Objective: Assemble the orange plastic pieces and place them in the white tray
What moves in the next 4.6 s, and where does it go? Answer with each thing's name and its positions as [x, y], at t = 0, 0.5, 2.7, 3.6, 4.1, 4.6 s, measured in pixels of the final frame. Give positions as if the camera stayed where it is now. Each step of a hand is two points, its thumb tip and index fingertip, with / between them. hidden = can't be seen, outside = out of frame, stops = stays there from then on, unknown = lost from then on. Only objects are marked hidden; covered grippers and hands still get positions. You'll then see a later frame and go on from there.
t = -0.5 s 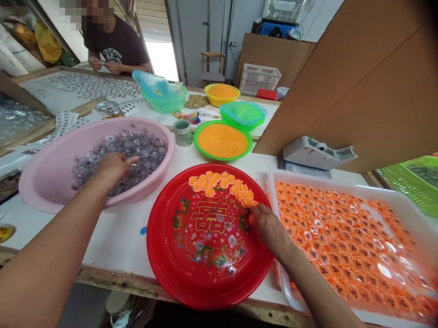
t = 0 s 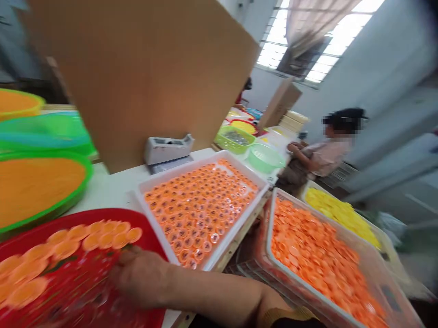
orange plastic piece: [136, 271] [135, 284] hidden hidden hidden [129, 319]
right hand: [121, 289]/[123, 285] [136, 282]/[124, 289] unknown

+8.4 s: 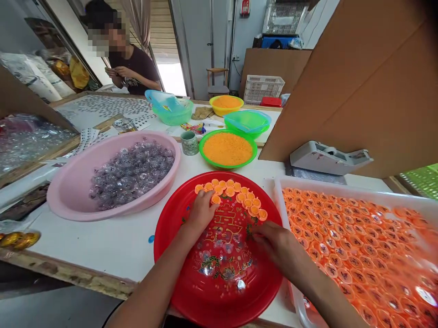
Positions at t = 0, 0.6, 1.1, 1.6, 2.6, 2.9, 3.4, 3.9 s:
orange plastic piece: [216, 200] [206, 228] [203, 225] [202, 234] [216, 238] [219, 236] [228, 245] [228, 242]
clear plastic cap: hidden hidden hidden [236, 234] [230, 239] [231, 242] [230, 246] hidden
left hand: [213, 205]/[214, 195] [209, 220]/[207, 221] [206, 228]/[209, 223] [214, 239]/[212, 225] [219, 235]/[220, 228] [218, 233]/[221, 227] [230, 244]/[234, 235] [229, 251]/[230, 236]
right hand: [258, 236]/[250, 238] [232, 237]/[224, 235] [243, 240]/[228, 232] [232, 234]/[228, 236] [232, 242]/[232, 234] [231, 239]/[234, 237] [227, 246]/[235, 244] [231, 247]/[230, 237]

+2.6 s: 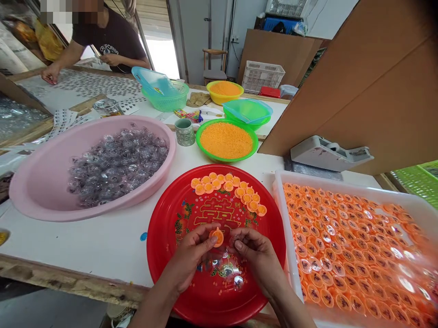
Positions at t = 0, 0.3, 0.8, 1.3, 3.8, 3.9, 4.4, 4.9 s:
orange plastic piece: [217, 238] [220, 236] [231, 245] [230, 243] hidden hidden hidden hidden
orange plastic piece: [239, 192] [239, 192] [239, 192] [239, 192] hidden hidden [213, 223] [216, 242]
left hand: [220, 235]/[220, 226] [220, 233]/[222, 224] [232, 244]/[235, 233] [231, 251]/[232, 235] [243, 189]/[250, 193] [240, 190]/[247, 195] [217, 226]/[208, 227] [225, 232]/[219, 238]
right hand: [234, 242]/[234, 233] [234, 239]/[236, 236] [229, 246]/[236, 243] [233, 247]/[231, 237] [365, 226]/[363, 221] [322, 234]/[315, 229] [250, 252]/[240, 248] [247, 246]/[247, 253]

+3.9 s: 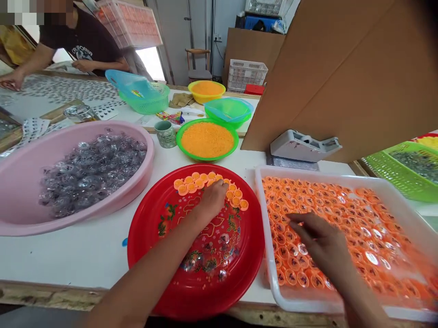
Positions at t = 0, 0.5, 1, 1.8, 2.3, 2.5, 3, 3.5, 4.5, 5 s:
orange plastic piece: hidden [190, 225] [191, 244] [198, 243] [200, 241] [200, 241] [206, 249] [207, 246] [207, 245] [210, 242]
clear plastic cap: hidden hidden [222, 246] [220, 245] [218, 244] [216, 240] [211, 249] hidden hidden hidden
left hand: [219, 189]/[227, 193] [198, 225]/[188, 227] [202, 231]/[199, 237] [214, 244]/[214, 243] [203, 231]/[210, 228] [204, 234]/[210, 229] [211, 239]/[216, 236] [214, 256]/[217, 237] [213, 256]/[216, 238] [213, 250]/[217, 233]
right hand: [292, 223]/[288, 219] [231, 247]/[222, 245] [227, 242]/[227, 248] [211, 237]/[214, 243] [220, 238]/[224, 233] [218, 239]/[221, 229] [210, 250]/[215, 247] [216, 249]/[216, 251] stops

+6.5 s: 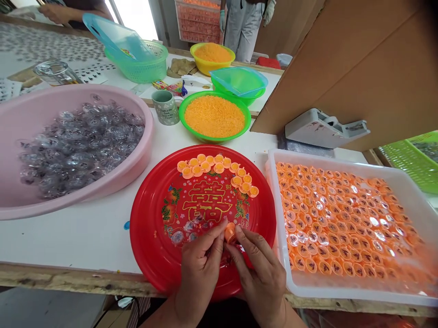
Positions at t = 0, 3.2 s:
orange plastic piece: [219, 168] [208, 185]
left hand: [224, 236]/[228, 222] [210, 186]/[209, 182]
right hand: [235, 246]/[235, 229] [226, 233]/[218, 238]

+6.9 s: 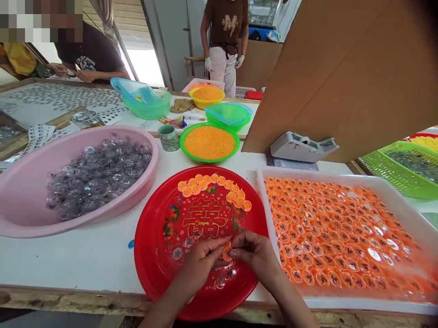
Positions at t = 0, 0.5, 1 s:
left hand: [228, 246]/[232, 235] [230, 255]/[234, 238] [225, 253]/[228, 237]

